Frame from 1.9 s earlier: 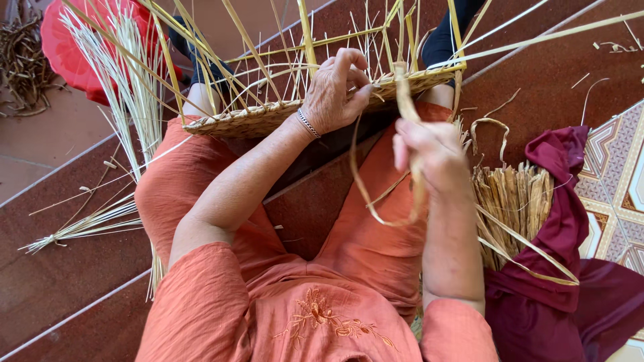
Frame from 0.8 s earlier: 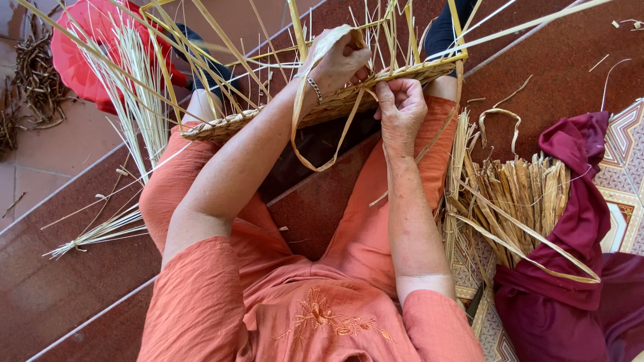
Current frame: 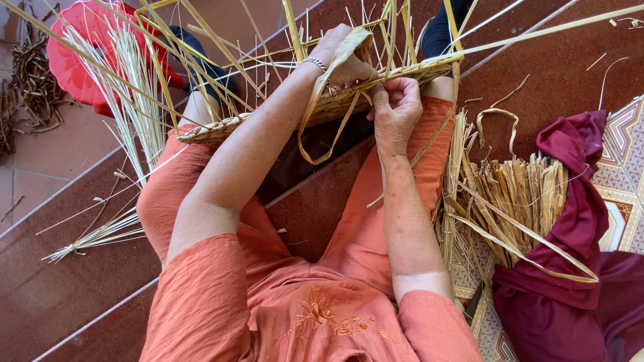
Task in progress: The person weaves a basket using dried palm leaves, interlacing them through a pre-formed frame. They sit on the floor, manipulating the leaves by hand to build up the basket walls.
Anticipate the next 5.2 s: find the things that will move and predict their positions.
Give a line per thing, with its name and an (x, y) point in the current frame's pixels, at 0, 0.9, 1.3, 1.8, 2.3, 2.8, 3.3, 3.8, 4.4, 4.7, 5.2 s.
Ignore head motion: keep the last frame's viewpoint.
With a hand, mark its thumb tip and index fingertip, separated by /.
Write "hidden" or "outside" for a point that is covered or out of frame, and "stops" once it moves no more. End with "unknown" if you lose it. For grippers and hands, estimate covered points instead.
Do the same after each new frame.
long dried palm leaf strip: (305, 156) (309, 156) (417, 124) (471, 151) (475, 178) (471, 198) (466, 196) (431, 171) (498, 188) (521, 193) (406, 126)
left hand: (378, 73)/(362, 68) (372, 86)/(377, 70) (364, 84)/(368, 76) (350, 84)/(361, 85) (366, 86)/(367, 81) (363, 80)/(368, 75) (372, 88)/(369, 75) (368, 81)/(366, 75) (378, 60)/(376, 64) (364, 46)/(376, 50) (380, 62)/(362, 33)
right hand: (375, 70)/(386, 74) (400, 113)/(402, 116) (473, 195)/(476, 196) (551, 229)/(562, 231) (574, 289)/(584, 298) (419, 109)/(418, 101) (380, 106)/(386, 113) (415, 157)/(419, 143) (599, 324)/(636, 302) outside/(628, 312) (416, 112)/(409, 115)

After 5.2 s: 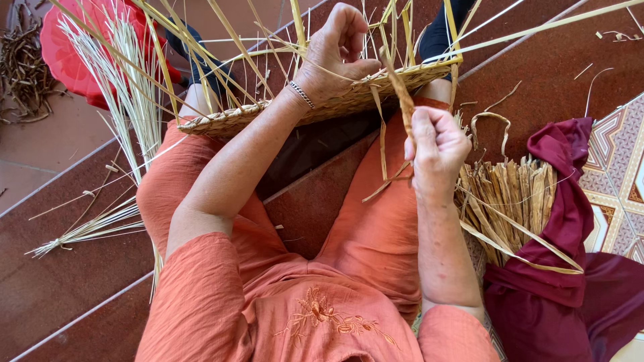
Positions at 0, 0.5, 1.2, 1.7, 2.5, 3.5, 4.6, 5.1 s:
long dried palm leaf strip: (404, 126) (387, 139) (326, 149) (334, 160) (327, 140) (432, 191) (462, 157) (521, 169)
left hand: (380, 63)/(364, 34) (379, 62)/(379, 55) (374, 74)/(375, 65) (376, 77)/(378, 66) (381, 64)/(376, 64) (374, 92)/(375, 68) (369, 80)/(368, 77) (369, 44)/(381, 47)
right hand: (415, 112)/(407, 115) (416, 77)/(400, 87) (375, 73)/(384, 81) (370, 81)/(380, 78) (378, 93)/(380, 94) (482, 293)/(490, 295) (483, 165)/(478, 154) outside/(639, 264)

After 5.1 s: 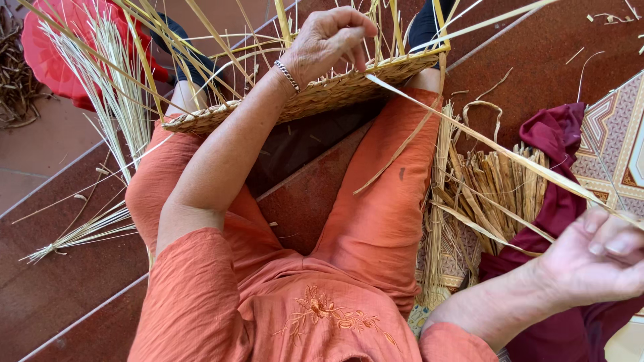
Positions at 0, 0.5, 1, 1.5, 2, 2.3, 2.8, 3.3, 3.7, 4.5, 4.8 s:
long dried palm leaf strip: (513, 157) (398, 156) (366, 147) (364, 142) (365, 147) (355, 147) (353, 147) (414, 119) (454, 163) (461, 183) (458, 184)
left hand: (357, 36)/(370, 38) (363, 73)/(364, 29) (365, 45)/(369, 35) (386, 59)/(384, 49) (377, 67)/(386, 55) (380, 64)/(382, 54) (380, 68)/(382, 57) (376, 62)/(379, 56) (354, 60)/(372, 64) (378, 57)/(374, 51) (376, 57)/(372, 53)
right hand: outside/(631, 248) (392, 119)/(382, 133) (388, 75)/(391, 74) (375, 58)/(388, 67) (372, 71)/(379, 71) (374, 69)/(380, 75) (374, 68)/(380, 66) (443, 150)/(442, 150) (530, 250)/(529, 256) (389, 85)/(396, 92) (388, 98)/(395, 106)

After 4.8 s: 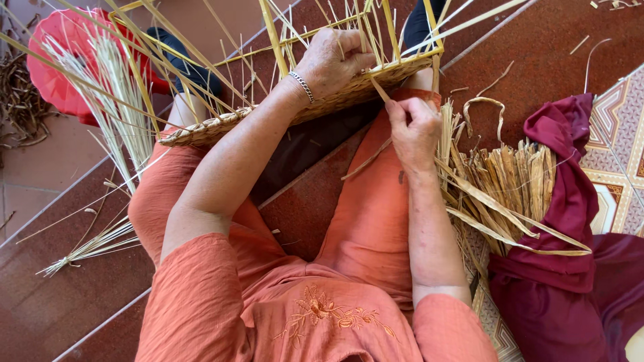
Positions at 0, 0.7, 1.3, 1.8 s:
long dried palm leaf strip: (463, 184) (503, 165) (413, 145) (382, 133)
left hand: (373, 58)/(368, 55) (345, 33)/(366, 2) (374, 67)/(386, 28) (369, 34)/(376, 24)
right hand: (388, 100)/(394, 107) (643, 295)/(620, 256) (413, 101)/(404, 119) (374, 90)/(376, 83)

